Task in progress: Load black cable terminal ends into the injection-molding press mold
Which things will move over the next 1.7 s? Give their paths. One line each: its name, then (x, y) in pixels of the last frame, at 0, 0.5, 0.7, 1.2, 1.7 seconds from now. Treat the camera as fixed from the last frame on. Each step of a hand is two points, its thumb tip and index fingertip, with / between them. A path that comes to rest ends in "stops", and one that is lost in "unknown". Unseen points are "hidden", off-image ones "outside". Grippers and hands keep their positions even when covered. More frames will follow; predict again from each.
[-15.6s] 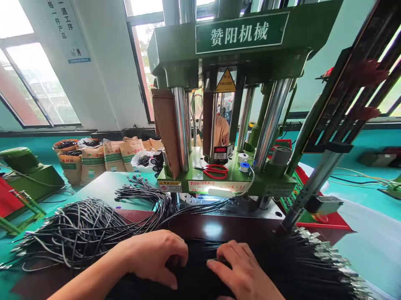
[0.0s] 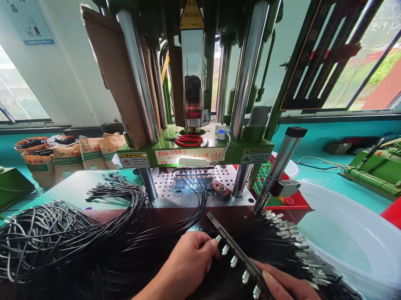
metal terminal holder bar: hidden hidden hidden (229, 207) (202, 216)
bunch of black cables: (197, 212) (197, 212) (197, 212) (193, 203) (192, 205)
bunch of black cables: (224, 277) (224, 277) (223, 276) (220, 235) (202, 241)
left hand: (218, 239)/(218, 259) (218, 237)/(218, 257) (216, 238)/(218, 255) (184, 220)/(189, 211) (185, 226)/(188, 214)

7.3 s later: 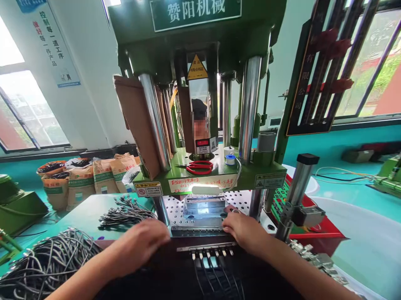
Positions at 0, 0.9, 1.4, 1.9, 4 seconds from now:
metal terminal holder bar: (207, 247) (206, 199) hidden hidden hidden
bunch of black cables: (216, 279) (217, 225) (215, 237) (214, 241) (212, 242)
left hand: (156, 231)/(154, 238) (190, 196)/(190, 198) unknown

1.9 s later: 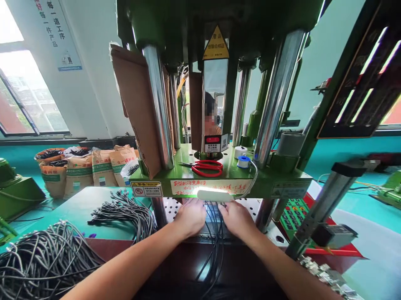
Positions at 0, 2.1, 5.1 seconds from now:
bunch of black cables: (214, 248) (212, 249) (209, 256)
right hand: (220, 205)/(223, 206) (207, 203)/(208, 198) unknown

